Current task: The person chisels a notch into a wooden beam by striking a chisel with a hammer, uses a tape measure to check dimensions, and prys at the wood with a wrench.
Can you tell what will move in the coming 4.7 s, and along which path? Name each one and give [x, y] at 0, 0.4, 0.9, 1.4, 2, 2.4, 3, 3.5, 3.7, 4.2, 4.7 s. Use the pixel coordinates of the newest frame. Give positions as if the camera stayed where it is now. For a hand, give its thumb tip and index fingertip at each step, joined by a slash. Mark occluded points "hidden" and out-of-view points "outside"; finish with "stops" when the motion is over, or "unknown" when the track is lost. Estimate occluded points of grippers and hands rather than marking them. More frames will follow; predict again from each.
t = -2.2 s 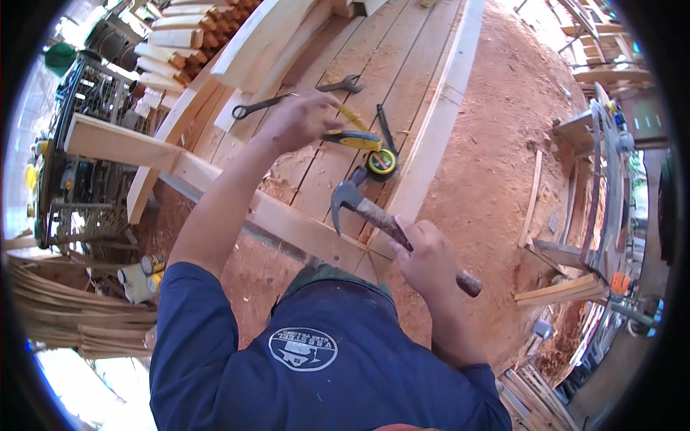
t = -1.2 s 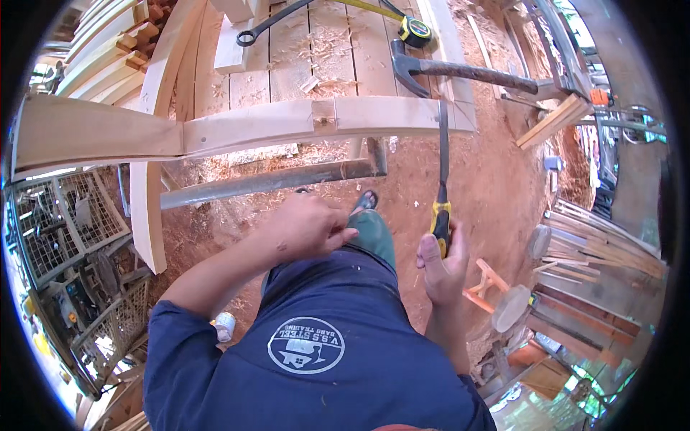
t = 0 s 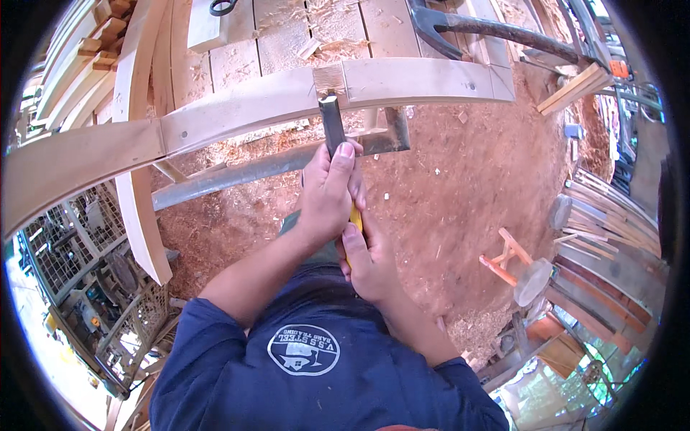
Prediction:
chisel with yellow and black handle: [346, 183] [343, 175] [341, 170] [353, 184] [349, 169] [352, 159] [348, 154] [340, 152] [354, 186] [353, 195] [355, 206]
left hand: [350, 144]/[359, 151] [347, 134]/[355, 145] [345, 134]/[356, 149] [358, 143]/[368, 157] [361, 146]/[368, 165] [357, 120]/[366, 136] [339, 113]/[365, 138] [334, 102]/[360, 126] [355, 142]/[373, 153] [353, 157]/[364, 152] [355, 165]/[363, 157]
right hand: [345, 226]/[339, 208] [342, 225]/[340, 207] [340, 231]/[339, 212] [351, 234]/[346, 215] [348, 229]/[346, 207] [351, 209]/[346, 190] [350, 213]/[346, 195] [341, 200]/[340, 184] [354, 231]/[354, 210] [356, 241]/[359, 212] [362, 251]/[361, 224]

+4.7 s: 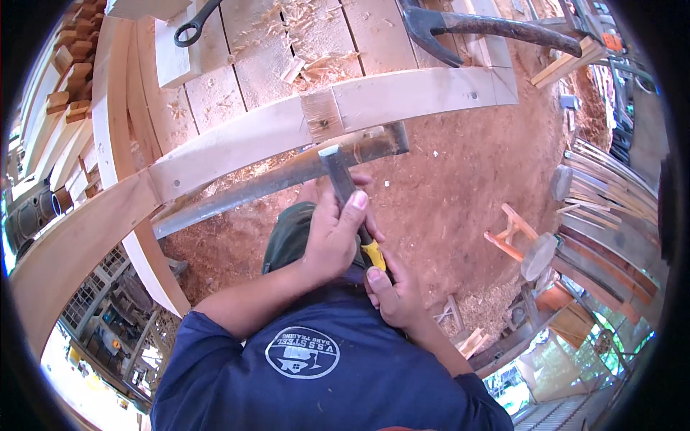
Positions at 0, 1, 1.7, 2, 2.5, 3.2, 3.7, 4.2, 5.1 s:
chisel with yellow and black handle: [360, 228] [350, 209] [342, 196] [347, 200] [342, 183] [359, 220] [349, 200] [344, 190] [349, 186]
left hand: [357, 193]/[363, 178] [341, 162]/[348, 151] [329, 140]/[350, 148] [331, 142]/[358, 154] [332, 130]/[354, 148] [359, 178]/[378, 206] [345, 150]/[365, 191] [333, 146]/[358, 191] [337, 139]/[359, 187]
right hand: [370, 270]/[367, 240] [358, 255]/[356, 236] [346, 251]/[343, 237] [347, 247]/[345, 229] [345, 236]/[342, 215] [360, 255]/[355, 246] [352, 235]/[349, 220] stops

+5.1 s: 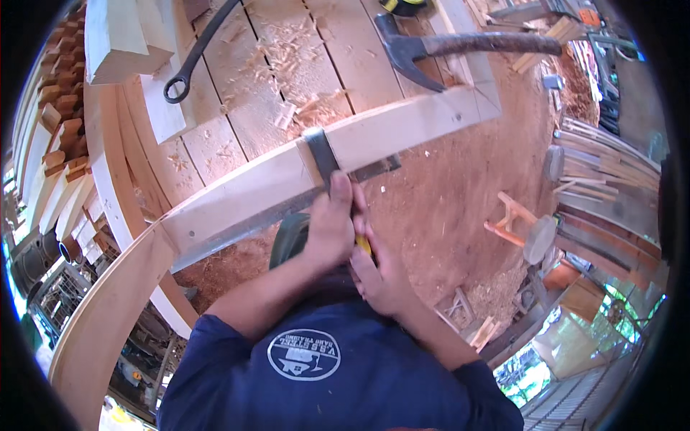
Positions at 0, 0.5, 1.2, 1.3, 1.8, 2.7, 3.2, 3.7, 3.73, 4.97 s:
chisel with yellow and black handle: [349, 215] [406, 197] [493, 185] [491, 197] [468, 200] [534, 89] stops
claw hammer with wooden handle: [466, 43] [466, 43] [466, 43] [466, 43] [473, 37] [538, 147] [571, 128] [579, 121] [588, 122] [572, 123]
left hand: [333, 179]/[358, 215] [348, 201]/[342, 176] [509, 199]/[525, 180] [489, 207]/[502, 181] [484, 210]/[483, 182] [547, 103]/[543, 83] [541, 95]/[537, 74] [542, 98]/[536, 77] [541, 98]/[536, 78] [548, 102]/[540, 80]
right hand: [354, 258]/[350, 242] [406, 255]/[401, 232] [526, 199]/[514, 185] [526, 175]/[514, 158] [479, 58]/[470, 32] [529, 141]/[531, 145] [563, 115]/[565, 121] [572, 110]/[576, 112] [581, 106]/[585, 110] [558, 122]/[564, 119]

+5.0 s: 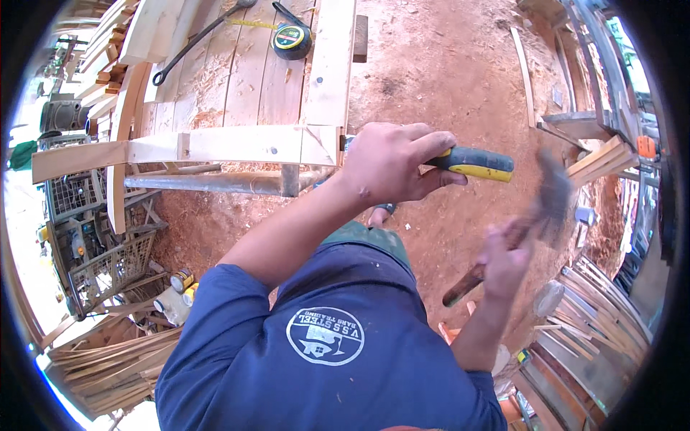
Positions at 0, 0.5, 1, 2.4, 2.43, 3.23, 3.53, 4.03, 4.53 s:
chisel with yellow and black handle: [426, 154] [426, 155] [444, 188] [434, 166] [433, 166] [419, 167] [451, 192] [430, 154] [421, 153]
claw hammer with wooden handle: [512, 237] [507, 237] [490, 243] [555, 262] [551, 257] [510, 241] [509, 241] [577, 252] [546, 232]
left hand: [454, 184]/[445, 148] [445, 175]/[440, 134] [466, 217]/[474, 180] [464, 196]/[455, 162] [465, 196]/[456, 162] [455, 199]/[456, 151] [474, 223]/[486, 193] [453, 182]/[454, 146] [449, 178]/[447, 146]
right hand: [489, 227]/[501, 226] [487, 225]/[496, 230] [479, 228]/[486, 232] [548, 233]/[551, 236] [557, 233]/[557, 236] [492, 230]/[500, 233] [500, 223]/[507, 225] [577, 221]/[584, 224] [537, 207]/[547, 210]

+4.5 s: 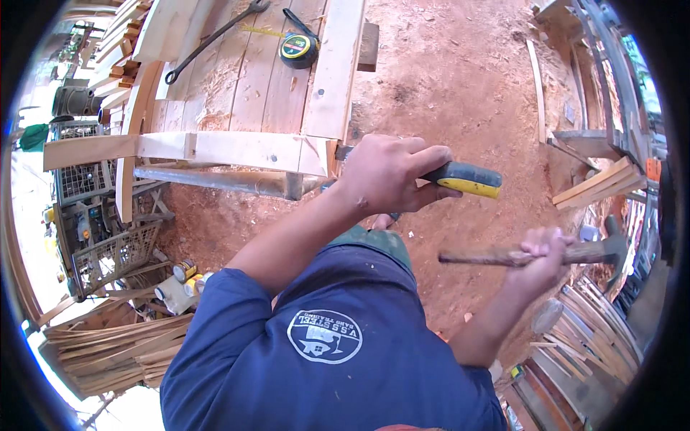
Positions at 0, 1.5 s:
chisel with yellow and black handle: [418, 168] [307, 269]
claw hammer with wooden handle: [539, 255] [306, 343]
left hand: [445, 195]/[444, 163] [290, 289]/[307, 285]
right hand: [533, 229]/[543, 232] [310, 332]/[313, 338]

